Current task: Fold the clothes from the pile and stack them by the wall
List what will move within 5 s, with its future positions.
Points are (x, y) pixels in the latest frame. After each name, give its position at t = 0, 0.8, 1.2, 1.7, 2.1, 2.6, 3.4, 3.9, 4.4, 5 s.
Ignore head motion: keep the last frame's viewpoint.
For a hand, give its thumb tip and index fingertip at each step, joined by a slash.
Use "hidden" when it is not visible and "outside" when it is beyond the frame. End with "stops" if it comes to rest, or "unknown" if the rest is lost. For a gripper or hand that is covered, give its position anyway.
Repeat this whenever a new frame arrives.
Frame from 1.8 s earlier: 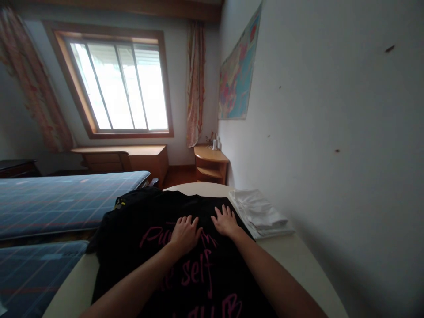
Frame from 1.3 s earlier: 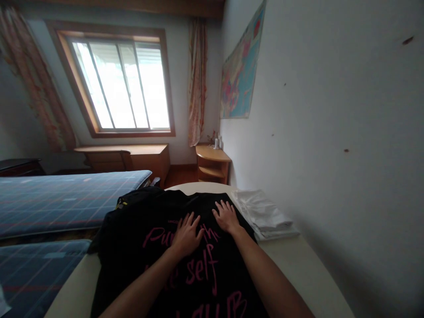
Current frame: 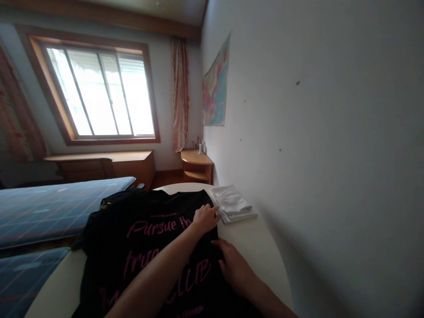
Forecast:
black T-shirt with pink lettering: (156, 256) (148, 259) (149, 259) (147, 252) (145, 244) (145, 241) (147, 249) (150, 254) (150, 247) (172, 242)
left hand: (220, 215)/(218, 208) (170, 221)/(173, 212) (175, 217)/(176, 212) (176, 212)/(178, 208) (182, 198)/(183, 191) (180, 191)/(179, 189) (174, 210)/(174, 203) (144, 201)/(142, 194) (135, 196)/(127, 193) (157, 195)/(159, 190)
right hand: (225, 266)/(213, 243) (186, 303)/(176, 261) outside/(156, 292) outside (193, 245)/(195, 244) (195, 240)/(195, 239) (181, 258)/(179, 240) (192, 223)/(195, 221) (186, 205)/(190, 205) (202, 195)/(199, 193)

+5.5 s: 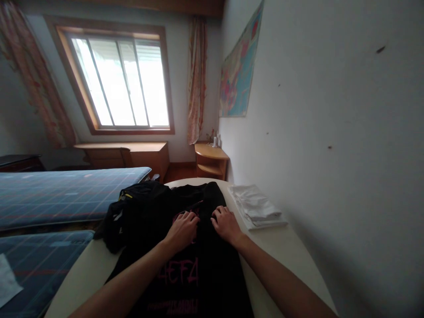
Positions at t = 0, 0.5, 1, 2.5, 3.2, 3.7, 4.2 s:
black T-shirt with pink lettering: (189, 254) (179, 290) (173, 299) (193, 273) (190, 260) (191, 251) (193, 248)
left hand: (195, 226)/(200, 223) (205, 267)/(207, 245) outside/(230, 305) unknown
right hand: (213, 218)/(213, 216) outside outside (249, 251)/(250, 247) (185, 218)/(188, 211) (184, 204)/(182, 200) (150, 202)/(164, 197)

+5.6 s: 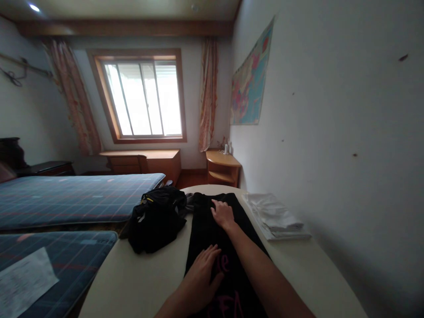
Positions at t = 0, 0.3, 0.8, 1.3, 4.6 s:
black T-shirt with pink lettering: (227, 256) (227, 252) (225, 243) (225, 255) (250, 298)
left hand: (218, 277)/(222, 252) (217, 274)/(220, 253) (210, 287)/(211, 258) (205, 302)/(207, 286) (207, 230)/(212, 220)
right hand: (211, 209)/(212, 201) (210, 212)/(216, 206) (215, 202)/(219, 198) (215, 224)/(221, 227) unknown

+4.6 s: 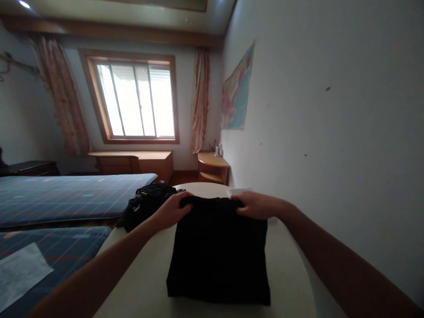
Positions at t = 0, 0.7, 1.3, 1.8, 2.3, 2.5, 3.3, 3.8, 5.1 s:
black T-shirt with pink lettering: (220, 249) (212, 230) (211, 231) (212, 223) (211, 253) (211, 257) (210, 263) (209, 252) (208, 273)
left hand: (192, 207)/(197, 201) (196, 193)/(194, 187) (197, 202)/(196, 191) (198, 260)/(204, 244) outside unknown

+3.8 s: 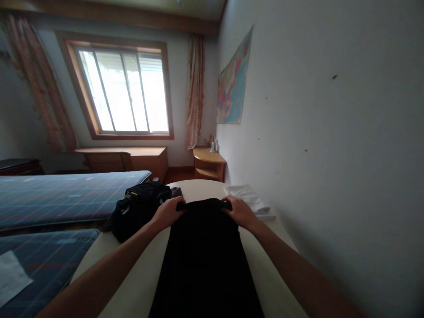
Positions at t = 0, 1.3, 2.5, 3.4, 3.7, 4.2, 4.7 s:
black T-shirt with pink lettering: (205, 258) (204, 284) (239, 192) (245, 195) (246, 199) stops
black T-shirt with yellow and white print: (134, 219) (134, 219) (134, 219) (134, 219) (143, 216) (142, 216) (170, 233)
left hand: (183, 211)/(185, 206) (192, 270)/(196, 245) (188, 238)/(186, 224) (157, 215)/(154, 205) (140, 209)/(140, 205) (140, 191)/(141, 190) (205, 228)/(207, 225)
right hand: (224, 210)/(221, 203) (206, 290)/(205, 256) (240, 175)/(241, 175) (234, 198)/(236, 192) (223, 223)/(224, 215) (223, 227)/(222, 224) (215, 247)/(214, 221)

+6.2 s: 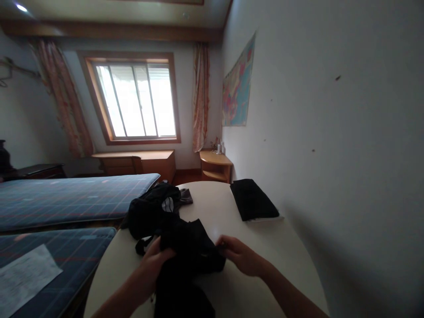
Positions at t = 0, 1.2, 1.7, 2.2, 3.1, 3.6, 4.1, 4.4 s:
black T-shirt with yellow and white print: (187, 258) (207, 206) (207, 228) (210, 227) (207, 230) (211, 223) (209, 234) (208, 228)
left hand: (177, 246)/(179, 237) (159, 180)/(160, 178) (195, 244)/(201, 242) (196, 246)/(204, 239) (179, 240)/(177, 225) (160, 229)/(161, 219) (169, 255)/(173, 248) (162, 239)/(165, 235)
right hand: (217, 251)/(217, 253) (255, 177)/(251, 173) (233, 234)/(228, 224) (234, 213)/(229, 211) (229, 237)/(239, 215) (256, 210)/(253, 201) (242, 276)/(240, 248) (259, 253)/(256, 253)

